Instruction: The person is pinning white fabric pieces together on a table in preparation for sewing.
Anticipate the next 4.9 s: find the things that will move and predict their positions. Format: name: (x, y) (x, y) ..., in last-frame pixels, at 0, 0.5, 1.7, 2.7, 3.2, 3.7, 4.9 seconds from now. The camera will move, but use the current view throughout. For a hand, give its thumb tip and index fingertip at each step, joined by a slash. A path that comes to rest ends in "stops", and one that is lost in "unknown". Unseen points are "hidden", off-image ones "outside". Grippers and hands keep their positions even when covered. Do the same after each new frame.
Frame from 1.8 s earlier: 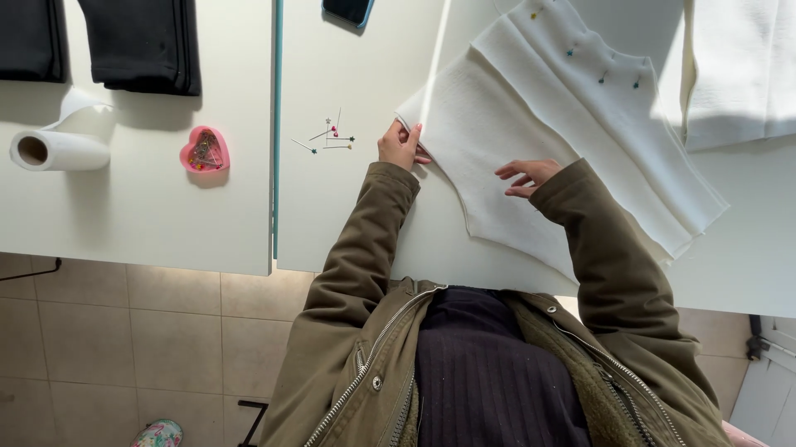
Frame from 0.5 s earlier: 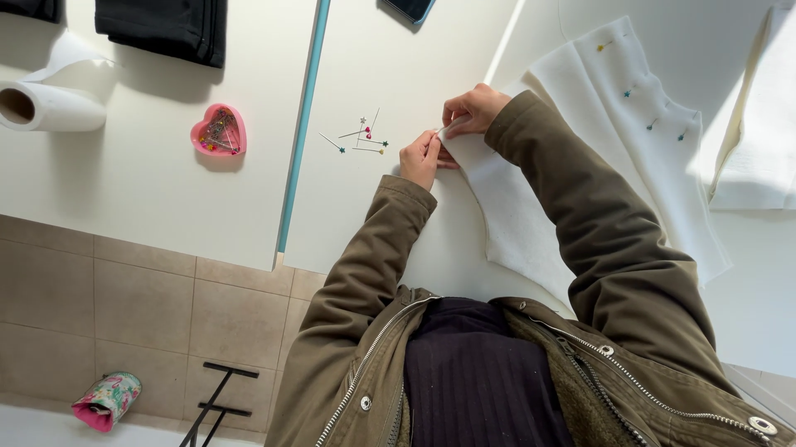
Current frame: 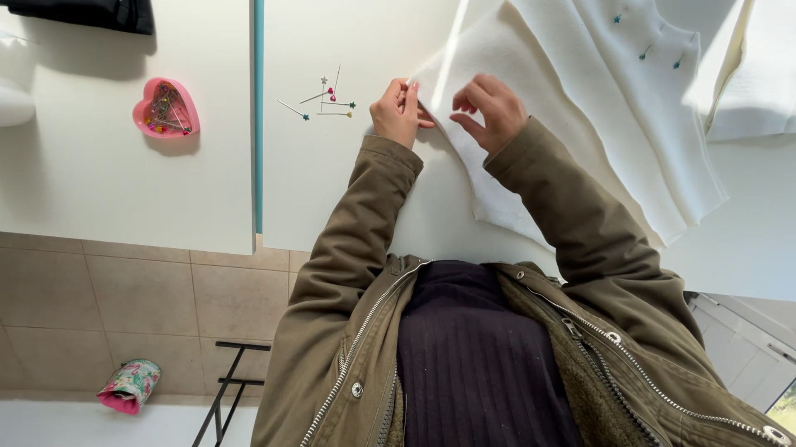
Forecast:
white fabric garment piece: (566, 112) (579, 131) (579, 119) (586, 116) (584, 116) (585, 119) (594, 122)
dark green star-head pin: (341, 103) (341, 103) hidden (413, 88) (412, 88) (408, 90) (441, 87)
left hand: (416, 84)/(421, 90) (415, 79)/(421, 86) (427, 98)/(422, 93) (408, 95)/(420, 86) (405, 90)/(417, 87) (408, 93)/(415, 88) (416, 96)/(414, 90)
right hand: (452, 126)/(457, 112) (492, 212)/(486, 203) (359, 98)/(357, 94) (418, 89)/(420, 84) (420, 91)/(421, 86) (418, 86)/(419, 80) (456, 86)/(456, 84)

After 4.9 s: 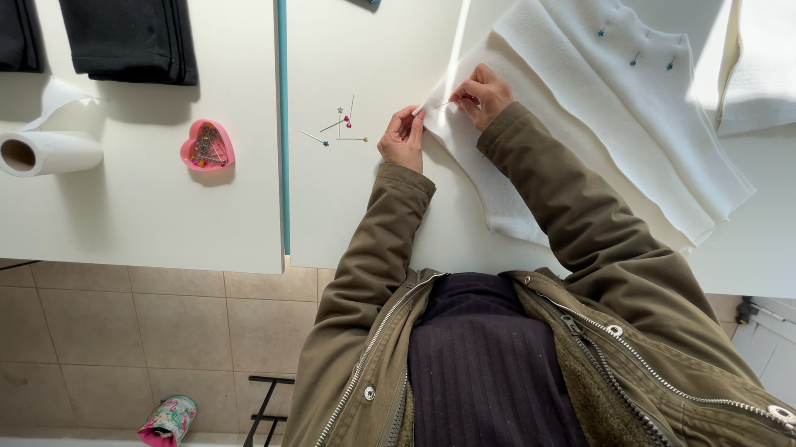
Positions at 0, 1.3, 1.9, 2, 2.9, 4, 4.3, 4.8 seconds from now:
red-head pin: (351, 108) (351, 108) hidden hidden (482, 123) (467, 128) (463, 129) (458, 133)
left hand: (420, 114)/(419, 109) (430, 116)/(428, 111) (426, 122)/(420, 110) (428, 125)/(420, 113) (436, 131)/(421, 111) (443, 130)/(437, 109) (446, 136)/(449, 118) (453, 142)/(454, 120)
right hand: (458, 103)/(457, 100) (450, 116)/(449, 106) (359, 117)/(349, 109) (361, 116)/(353, 107) (482, 127)/(476, 113) (473, 158)/(473, 153) (474, 126)/(474, 123) (470, 131)/(471, 130)

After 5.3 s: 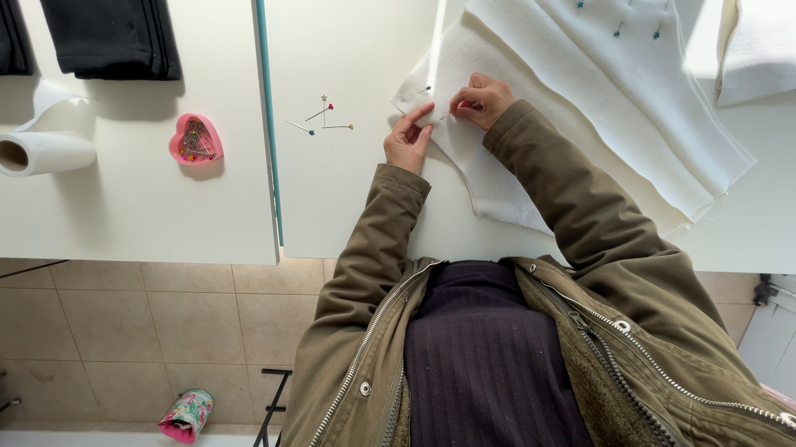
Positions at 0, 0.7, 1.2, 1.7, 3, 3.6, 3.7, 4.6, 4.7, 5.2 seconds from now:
yellow-head pin: (340, 127) (340, 127) (340, 127) (361, 129) (475, 142) (473, 145) (473, 148) stops
left hand: (431, 128)/(429, 104) (439, 130)/(438, 107) (374, 134)/(367, 114) (355, 131)/(356, 129) (452, 182)/(464, 157) (444, 181)/(451, 158) (444, 176)/(432, 149) (459, 158)/(457, 153) (456, 159)/(455, 154) (455, 159)/(461, 158)
right hand: (456, 115)/(452, 107) (459, 120)/(455, 113) (465, 114)/(468, 96) (442, 143)/(444, 122) (492, 138)/(491, 136) (491, 139)/(488, 139) (491, 141)/(489, 140) (481, 151)/(477, 149) stops

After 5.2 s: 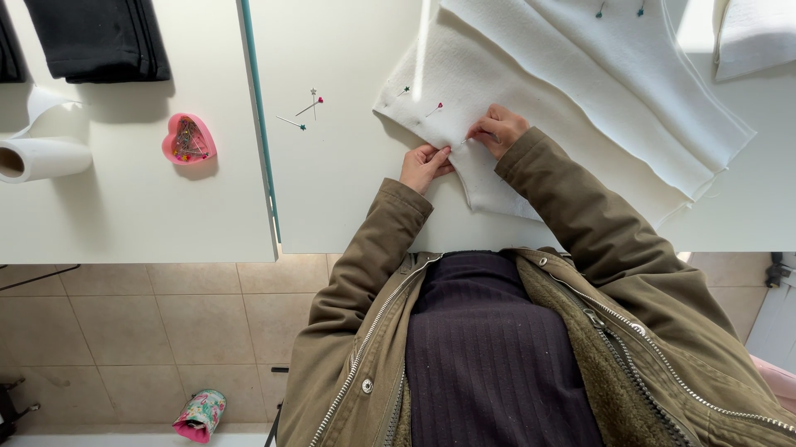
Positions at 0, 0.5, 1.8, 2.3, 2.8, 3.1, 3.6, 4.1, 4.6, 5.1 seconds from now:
white fabric garment piece: (566, 89) (564, 109) (564, 109) (564, 109) (574, 127) (574, 130) (575, 136) (586, 142) (587, 141) (589, 136)
teal star-head pin: (292, 123) (292, 123) (502, 169) (497, 198) (507, 204) (507, 201) (508, 196) (510, 190) (511, 188) (497, 172)
left hand: (447, 149)/(453, 147) (420, 152)/(424, 147) (459, 163)/(473, 154) (455, 202)/(466, 190) (448, 185)/(450, 179) (466, 187)/(469, 183) (476, 180)/(472, 181) (476, 184)/(475, 177) (468, 180)/(473, 174) (429, 175)/(432, 173)
right hand: (474, 139)/(471, 135) (473, 138)/(464, 123) (508, 173)/(509, 169) (503, 208)/(507, 202) (512, 205)/(511, 201) (512, 207)/(511, 202) (523, 190)/(522, 186) (499, 177)/(496, 174) (498, 174)/(496, 168) (504, 172)/(496, 161)

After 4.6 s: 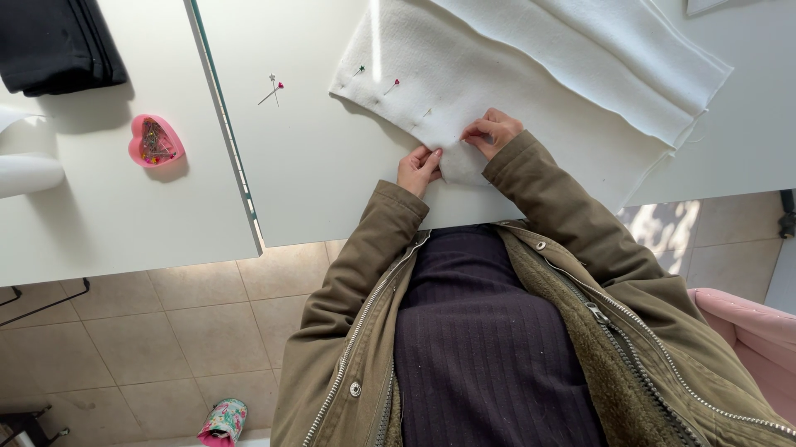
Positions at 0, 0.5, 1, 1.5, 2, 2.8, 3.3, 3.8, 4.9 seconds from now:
white fabric garment piece: (531, 81) (509, 61) (509, 61) (509, 61) (509, 61) (509, 61) (509, 61) (533, 61) (546, 64)
teal star-head pin: (460, 140) (441, 116) stops
silver star-head pin: (274, 88) (274, 88) (274, 88) (274, 88) (273, 74) (407, 115) (436, 130) (459, 143) (443, 141)
left hand: (439, 151)/(445, 145) (398, 149)/(401, 147) (270, 98)/(265, 96) (278, 87)/(269, 87) (273, 83)/(266, 73) (396, 117)/(383, 111) (427, 159)/(404, 135) (433, 143)/(435, 147) (418, 148)/(412, 143)
right hand: (467, 140)/(463, 134) (471, 137)/(461, 126) (458, 123)/(452, 80) (440, 126)/(437, 86) (431, 135)/(421, 98) (420, 121)/(416, 108) (466, 141)/(466, 136) (468, 142)/(467, 137) (456, 144)/(455, 141)

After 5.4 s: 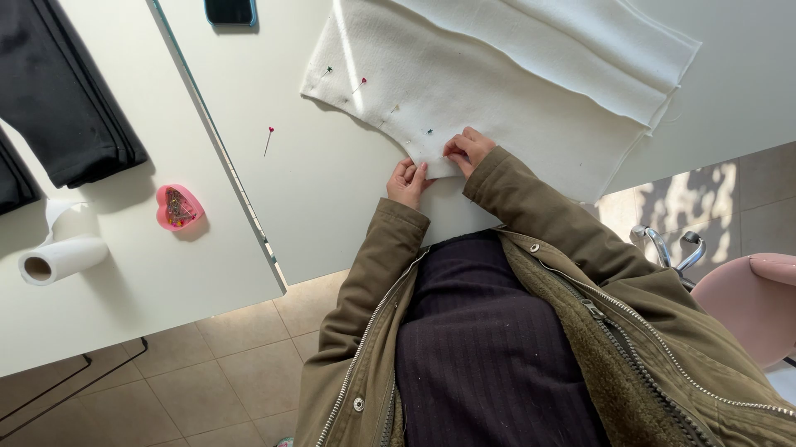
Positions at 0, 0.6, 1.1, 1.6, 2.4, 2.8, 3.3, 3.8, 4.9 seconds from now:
white fabric garment piece: (500, 77) (510, 77) (541, 44) outside (504, 56) (538, 58) (537, 51) (506, 28) (489, 7)
dark green star-head pin: (326, 72) (326, 72) (354, 53) outside hidden hidden hidden hidden hidden
red-head pin: (361, 84) (361, 84) (379, 72) outside hidden hidden hidden hidden outside
yellow-head pin: (393, 109) (393, 109) (410, 98) outside hidden hidden hidden outside outside
teal star-head pin: (427, 132) (427, 132) (414, 77) (399, 14) (385, 16) (385, 21) (386, 26) (386, 30) (386, 33)
silver star-head pin: (439, 158) (439, 162) (412, 114) (378, 53) (373, 54) (380, 56) (380, 59) (380, 63) hidden
left hand: (424, 164)/(422, 156) (415, 171)/(409, 156) (462, 156)/(460, 108) (412, 111)/(429, 65) (466, 194)/(451, 183) (461, 184)/(459, 187) (460, 193)/(448, 186) (467, 94)/(435, 53) (442, 67)/(409, 30)
right hand: (452, 158)/(448, 153) (478, 145)/(473, 127) (581, 146)/(620, 101) (620, 143)/(624, 127) (586, 138)/(608, 126) (619, 119)/(627, 116) (606, 133)/(610, 132) (579, 31)/(576, 36) outside

